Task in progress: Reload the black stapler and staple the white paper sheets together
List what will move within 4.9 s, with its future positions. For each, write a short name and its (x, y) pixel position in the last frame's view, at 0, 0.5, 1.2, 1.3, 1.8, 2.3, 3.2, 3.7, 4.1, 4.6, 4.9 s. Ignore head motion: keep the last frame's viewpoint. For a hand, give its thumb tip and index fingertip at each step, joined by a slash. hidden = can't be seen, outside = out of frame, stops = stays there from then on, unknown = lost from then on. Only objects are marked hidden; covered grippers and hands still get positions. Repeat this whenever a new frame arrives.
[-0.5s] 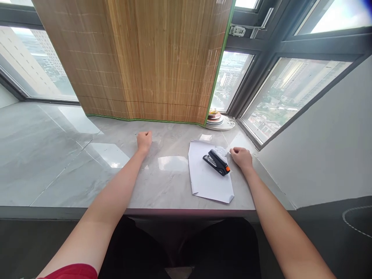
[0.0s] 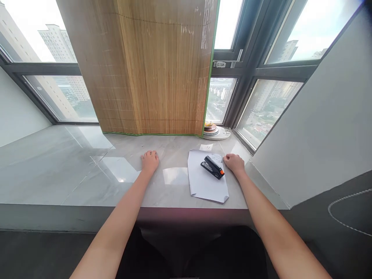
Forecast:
black stapler with orange button: (213, 167) (213, 167) (191, 166) (177, 168) (152, 169) (152, 168) (156, 166) (187, 164) (189, 163) (186, 169) (185, 169)
white paper sheets: (207, 177) (207, 177) (185, 176) (171, 178) (145, 182) (146, 179) (150, 180) (181, 175) (184, 175) (182, 177) (182, 177)
left hand: (156, 156)/(157, 154) (134, 166)/(130, 161) (134, 165)/(132, 162) (132, 163)/(131, 162) (128, 162)/(130, 163) (131, 166)/(130, 162) (129, 165)/(129, 161) (150, 167)/(156, 164) (171, 178)/(171, 171) (171, 178)/(171, 172) (171, 178)/(169, 170)
right hand: (226, 158)/(225, 163) (221, 156)/(221, 160) (183, 154)/(185, 148) (171, 155)/(172, 149) (152, 152)/(152, 150) (225, 161)/(226, 167) (157, 175)/(159, 171) (187, 171)/(189, 169) (192, 170)/(190, 164) (197, 163)/(196, 172) (198, 164)/(202, 174)

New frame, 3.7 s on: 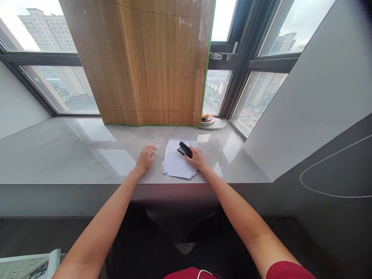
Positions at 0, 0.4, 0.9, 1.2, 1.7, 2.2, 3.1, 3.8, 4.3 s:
black stapler with orange button: (185, 150) (188, 149) (185, 154) (184, 155) (186, 153) (178, 157) (186, 154) (182, 154) (182, 154)
strip of metal staples: hidden hidden hidden hidden hidden hidden (163, 160) (204, 136) (207, 138)
left hand: (152, 152)/(157, 149) (172, 161)/(172, 156) (172, 161)/(172, 157) (172, 161)/(170, 154) (175, 160)/(169, 152) (160, 150)/(168, 146) (156, 148)/(171, 146) (158, 152)/(154, 149) (155, 154)/(150, 151)
right hand: (186, 155)/(188, 153) (190, 153)/(188, 149) (195, 147)/(194, 154) (196, 148)/(199, 156) (188, 154)/(188, 151) (181, 160)/(174, 161) (180, 151)/(180, 149) (201, 133)/(199, 136) (208, 139)/(207, 137)

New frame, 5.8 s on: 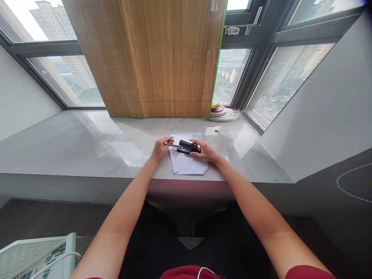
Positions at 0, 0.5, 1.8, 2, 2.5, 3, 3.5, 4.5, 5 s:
black stapler with orange button: (189, 147) (188, 147) (193, 145) (194, 145) (191, 151) (213, 134) (214, 138) stops
white paper sheets: (188, 156) (188, 156) (188, 156) (188, 156) (188, 156) (192, 153) (191, 160) (188, 164) (191, 166)
left hand: (173, 141)/(174, 139) (177, 146)/(178, 147) (177, 146)/(179, 146) (180, 149)/(180, 143) (185, 154)/(181, 147) (181, 137)/(182, 134) (183, 136)/(186, 132) (184, 133)/(186, 134) (195, 142)/(199, 142)
right hand: (190, 153)/(188, 142) (190, 153)/(187, 144) (195, 148)/(193, 142) (195, 148)/(194, 142) (190, 155)/(189, 148) (212, 136)/(215, 134) (209, 137)/(209, 133) (209, 138)/(208, 138) (207, 140)/(205, 138)

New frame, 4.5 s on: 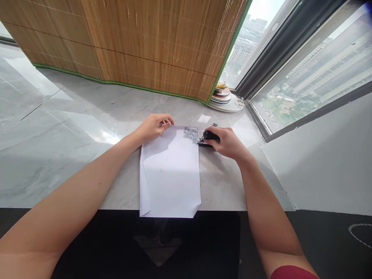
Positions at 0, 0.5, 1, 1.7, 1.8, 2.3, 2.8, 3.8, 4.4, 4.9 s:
black stapler with orange button: (210, 139) (208, 141) (203, 141) (200, 142) (198, 142) (202, 141) (205, 139) (209, 137) stops
left hand: (170, 125)/(172, 127) (185, 143)/(190, 143) (191, 161)/(200, 153) (191, 161)/(201, 152) (191, 161)/(201, 153) (191, 161)/(198, 155) (190, 159)/(200, 152) (189, 158)/(198, 148) stops
right hand: (207, 140)/(205, 138) (203, 143)/(200, 139) (200, 131)/(201, 141) (197, 133)/(199, 143) (197, 133)/(200, 144) (192, 137)/(193, 142) (201, 140)/(199, 137) (206, 145)/(198, 150) (206, 143)/(197, 147) (205, 146)/(197, 150)

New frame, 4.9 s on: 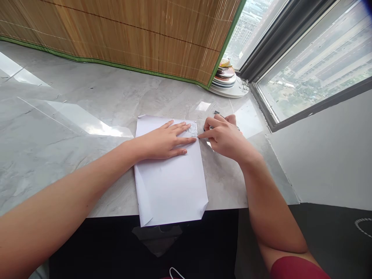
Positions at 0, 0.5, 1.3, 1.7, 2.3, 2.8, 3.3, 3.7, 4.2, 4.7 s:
black stapler with orange button: (210, 128) (213, 129) (218, 126) (217, 126) (172, 135) (168, 147) (168, 147) (184, 143) (205, 142) (205, 142)
white paper sheets: (170, 170) (170, 170) (170, 170) (170, 170) (170, 170) (170, 170) (170, 170) (190, 166) (206, 161) (206, 161)
left hand: (187, 152)/(197, 142) (187, 152)/(195, 142) (187, 151)/(198, 135) (188, 149)/(196, 132) (126, 72)/(127, 94) (119, 68)/(125, 90) (114, 67)/(122, 89) (116, 68)/(122, 89) (113, 68)/(117, 86) (113, 70)/(116, 87)
right hand: (205, 138)/(196, 142) (211, 128)/(201, 127) (212, 122)/(214, 114) (211, 127)/(213, 118) (175, 135)/(177, 133) (191, 117)/(198, 129) (184, 127)/(183, 130) (188, 152)/(182, 131) (241, 129)/(241, 138) (200, 123)/(206, 112)

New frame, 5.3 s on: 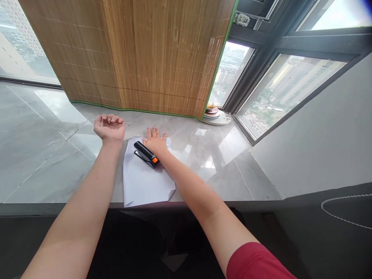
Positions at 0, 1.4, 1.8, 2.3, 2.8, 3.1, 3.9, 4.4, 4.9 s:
black stapler with orange button: (146, 154) (149, 154) (176, 156) (179, 155) (180, 154) (179, 154) (179, 147) (182, 154) (178, 159)
white paper sheets: (148, 172) (153, 173) (181, 172) (180, 169) stops
left hand: (101, 114)/(106, 121) (113, 110)/(117, 119) (166, 146)/(164, 147) (168, 146)/(170, 147) (166, 145)/(169, 146) (161, 143)/(167, 146) (165, 131)/(170, 140) (161, 135)/(165, 131) (170, 143)/(172, 130)
right hand: (143, 140)/(148, 128) (152, 161)/(156, 157) (178, 164)/(182, 159) (182, 159)/(183, 155) (191, 153)/(186, 152) (191, 153)/(186, 153) (186, 152)/(177, 150) (182, 159)/(179, 152) (174, 144)/(171, 143)

